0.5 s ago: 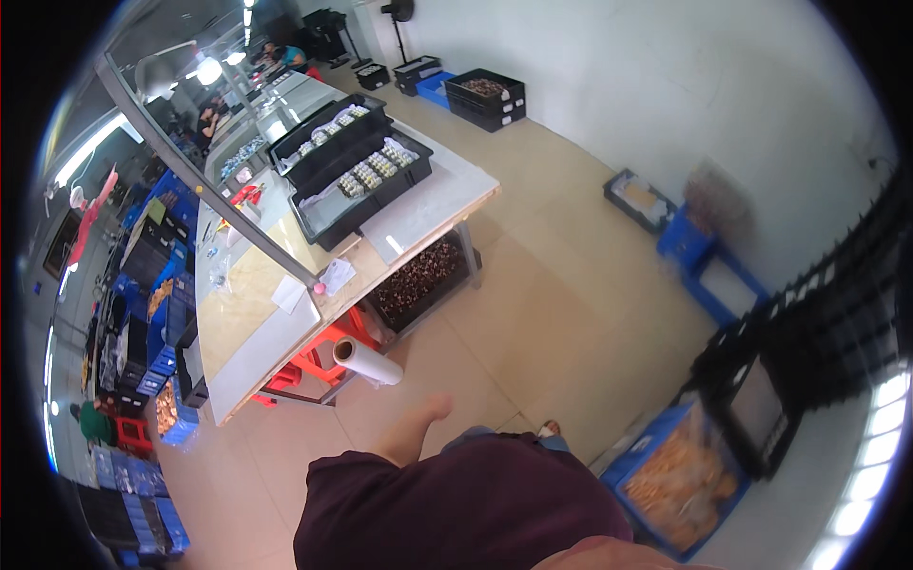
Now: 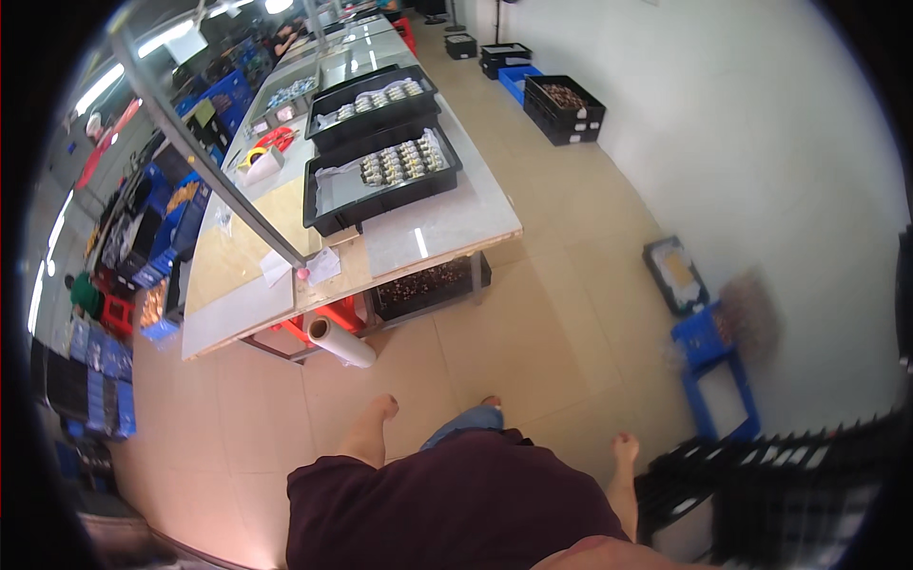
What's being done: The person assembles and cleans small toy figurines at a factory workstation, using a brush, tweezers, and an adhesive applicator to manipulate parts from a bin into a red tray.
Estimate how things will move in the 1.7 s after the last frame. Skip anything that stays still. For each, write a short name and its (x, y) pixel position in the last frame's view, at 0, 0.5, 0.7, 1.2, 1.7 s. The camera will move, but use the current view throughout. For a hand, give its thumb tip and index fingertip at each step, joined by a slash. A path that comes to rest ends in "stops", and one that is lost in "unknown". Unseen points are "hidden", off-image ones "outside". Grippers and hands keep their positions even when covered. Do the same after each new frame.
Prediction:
left hand: (393, 411)/(393, 412) (481, 419)/(479, 413) (445, 489)/(445, 489) (444, 563)/(447, 563) (356, 535)/(360, 533)
right hand: (618, 438)/(618, 435) (625, 421)/(623, 419) (625, 383)/(622, 382) (505, 383)/(501, 376) (447, 379)/(445, 380)

